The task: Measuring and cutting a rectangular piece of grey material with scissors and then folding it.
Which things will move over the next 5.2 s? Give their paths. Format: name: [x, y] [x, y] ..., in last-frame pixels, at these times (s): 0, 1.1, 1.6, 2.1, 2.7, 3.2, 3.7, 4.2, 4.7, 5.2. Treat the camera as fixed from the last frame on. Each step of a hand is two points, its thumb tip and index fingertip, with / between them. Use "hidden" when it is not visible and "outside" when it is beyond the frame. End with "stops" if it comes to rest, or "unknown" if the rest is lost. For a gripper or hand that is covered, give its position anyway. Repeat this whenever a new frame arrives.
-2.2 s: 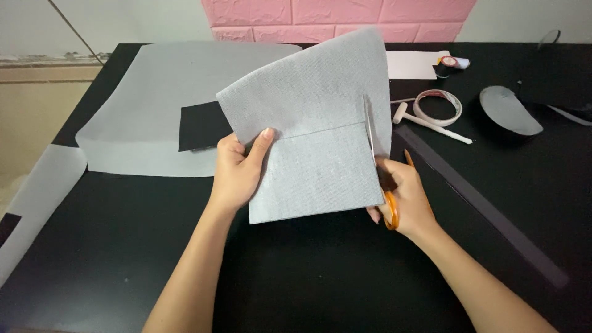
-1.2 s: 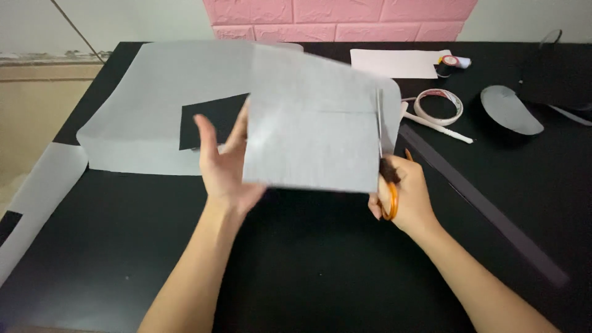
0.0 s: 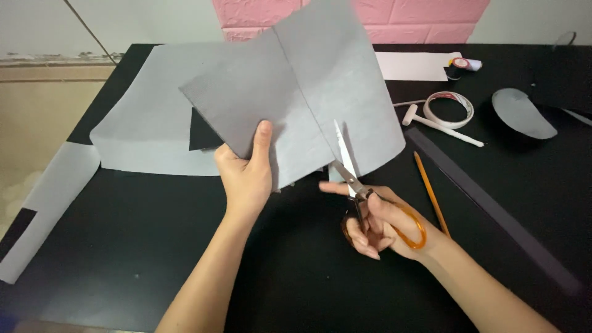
rectangular grey fabric piece: [268, 116] [277, 114] [276, 115] [276, 114] [275, 113] [273, 114] [272, 113] [272, 114] [273, 115] [284, 120]
grey fabric offcut with black backing: [342, 88] [356, 93] [353, 98] [352, 97] [350, 96] [347, 95] [347, 94] [346, 95] [346, 92] [355, 101]
left hand: [266, 125]/[263, 162] [276, 129]/[271, 164] [277, 126]/[273, 163] [276, 128]/[276, 162] [273, 127]/[275, 158] [274, 127]/[275, 160] [272, 126]/[274, 157] [271, 129]/[272, 161] [271, 130]/[273, 161] [284, 131]/[283, 165]
right hand: [364, 185]/[344, 230] [346, 196]/[327, 203] [334, 200]/[344, 225] [334, 204]/[334, 215] [331, 208]/[335, 214] [330, 207]/[336, 214] [330, 208]/[339, 215] [329, 210]/[340, 216] [331, 210]/[339, 214] [342, 204]/[341, 161]

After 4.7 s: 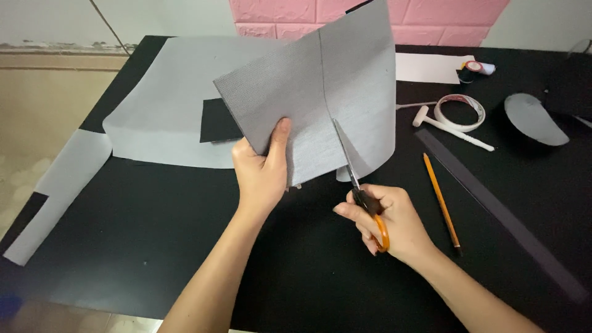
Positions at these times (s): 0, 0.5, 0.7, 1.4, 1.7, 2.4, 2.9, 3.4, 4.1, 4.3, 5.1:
orange-handled scissors: [357, 187] [363, 185] [370, 183] [379, 185] [378, 187] [376, 185] [376, 186] [376, 186] [378, 194] [372, 191] [374, 192]
rectangular grey fabric piece: [287, 111] [298, 116] [309, 123] [323, 130] [321, 130] [320, 128] [319, 127] [317, 125] [309, 145] [306, 155] [325, 169]
grey fabric offcut with black backing: [361, 91] [370, 100] [391, 106] [397, 108] [395, 108] [393, 108] [391, 106] [387, 105] [369, 123] [372, 145] [388, 143]
left hand: [284, 126]/[285, 157] [298, 128]/[295, 161] [304, 131]/[307, 163] [314, 143]/[317, 173] [312, 141]/[315, 172] [310, 138]/[312, 166] [313, 140]/[312, 170] [313, 137]/[316, 170] [305, 108]/[283, 116] [318, 121]/[291, 135] [329, 139]/[314, 140]
right hand: [339, 208]/[347, 213] [352, 202]/[351, 160] [352, 208]/[347, 193] [355, 198]/[350, 192] [357, 199]/[353, 199] [353, 197]/[351, 196] [355, 200]/[353, 194] [355, 198]/[351, 187] [355, 200]/[357, 197] [352, 207]/[354, 206] [354, 208]/[355, 206]

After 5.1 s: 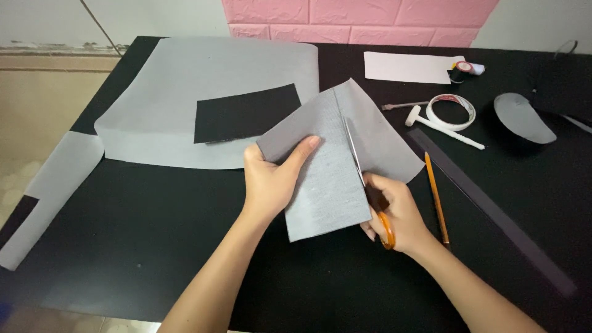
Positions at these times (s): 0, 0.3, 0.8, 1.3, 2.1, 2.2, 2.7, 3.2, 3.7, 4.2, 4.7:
orange-handled scissors: [368, 189] [370, 190] [370, 193] [373, 191] [357, 204] stops
rectangular grey fabric piece: [319, 166] [321, 166] [318, 165] [317, 158] [308, 210] [311, 211] [311, 211] [309, 212] [306, 207] [313, 217] [311, 221]
grey fabric offcut with black backing: [381, 141] [381, 141] [380, 142] [382, 144] [358, 157] [358, 157] [358, 158] [357, 158] [355, 155] [362, 157] [362, 161]
left hand: [323, 137]/[308, 138] [325, 134]/[311, 134] [321, 133]/[306, 134] [290, 117]/[295, 107] [304, 135]/[318, 125] [306, 137]/[320, 125] [304, 133]/[316, 122] [303, 133]/[315, 124] [289, 141]/[308, 113] [305, 162]/[323, 122] [305, 171]/[316, 103]
right hand: [349, 206]/[350, 203] [350, 210]/[350, 200] [364, 216]/[351, 195] [362, 210]/[350, 192] [343, 231]/[342, 222] [341, 228]/[341, 220] [335, 233]/[339, 222] [333, 230]/[344, 225] [339, 230]/[346, 224] [331, 225]/[337, 217] [327, 226]/[333, 221]

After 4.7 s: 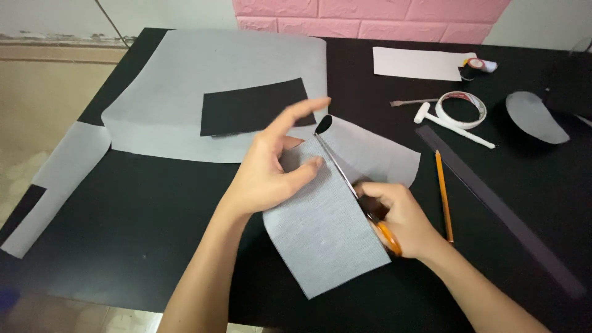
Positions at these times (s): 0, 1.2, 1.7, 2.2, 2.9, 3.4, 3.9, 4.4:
orange-handled scissors: [361, 200] [354, 198] [354, 195] [347, 192] [354, 198] [356, 197] stops
rectangular grey fabric piece: [318, 217] [308, 213] [307, 219] [304, 214] [320, 219] [301, 220] stops
left hand: [313, 167]/[326, 98] [314, 159]/[305, 93] [317, 162]/[310, 97] [302, 135]/[317, 122] [320, 159]/[336, 132] [319, 159]/[324, 148] [318, 153]/[322, 126] [315, 155]/[311, 123]
right hand: [333, 223]/[339, 218] [341, 221]/[333, 209] [344, 214]/[339, 215] [338, 218]/[337, 218] [342, 228]/[334, 211] [347, 226]/[337, 212] [345, 215]/[340, 212] [345, 216]/[335, 206]

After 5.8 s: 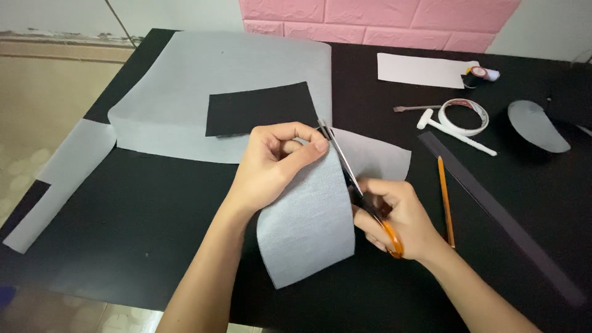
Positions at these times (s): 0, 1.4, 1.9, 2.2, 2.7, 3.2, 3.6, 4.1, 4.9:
orange-handled scissors: [361, 194] [357, 192] [403, 165] [404, 175] [412, 158] [426, 157] [393, 180] stops
rectangular grey fabric piece: [307, 216] [299, 211] [322, 187] [341, 215] [357, 189] [366, 181] [351, 179] [357, 185] [355, 184]
grey fabric offcut with black backing: [375, 159] [370, 162] [423, 147] stops
left hand: [319, 147]/[324, 150] [317, 147]/[327, 147] [311, 132]/[319, 129] [337, 155]/[341, 142] [308, 123]/[319, 126] [352, 150]/[354, 156] [335, 140]/[326, 170] [342, 148]/[332, 177] [338, 148]/[327, 179]
right hand: [346, 217]/[342, 208] [350, 213]/[346, 208] [386, 177]/[377, 145] [357, 197]/[368, 160] [375, 178]/[390, 162] [384, 164]/[397, 158] [376, 189]/[383, 197] [367, 189]/[370, 190] [361, 197]/[369, 191]

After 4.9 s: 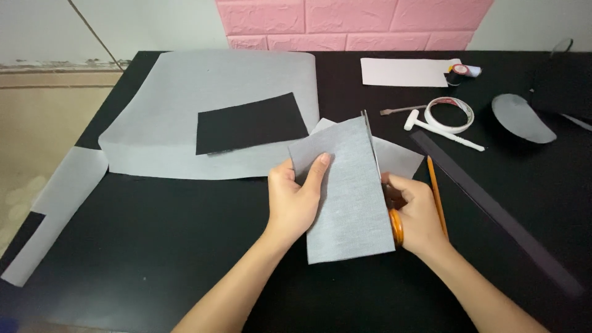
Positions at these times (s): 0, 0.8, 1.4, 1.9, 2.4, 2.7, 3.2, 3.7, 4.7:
left hand: [326, 158]/[317, 189] [326, 152]/[316, 184] [328, 155]/[319, 185] [329, 153]/[321, 182] [330, 159]/[320, 189] [336, 162]/[326, 190] [337, 162]/[328, 190] [328, 157]/[322, 185] [327, 155]/[320, 183]
right hand: [352, 204]/[360, 197] [352, 202]/[360, 195] [358, 191]/[362, 196] [349, 199]/[360, 198] [357, 185]/[367, 201] [358, 189]/[367, 191] [359, 190]/[369, 189] [360, 185]/[368, 202] [352, 187]/[366, 201]

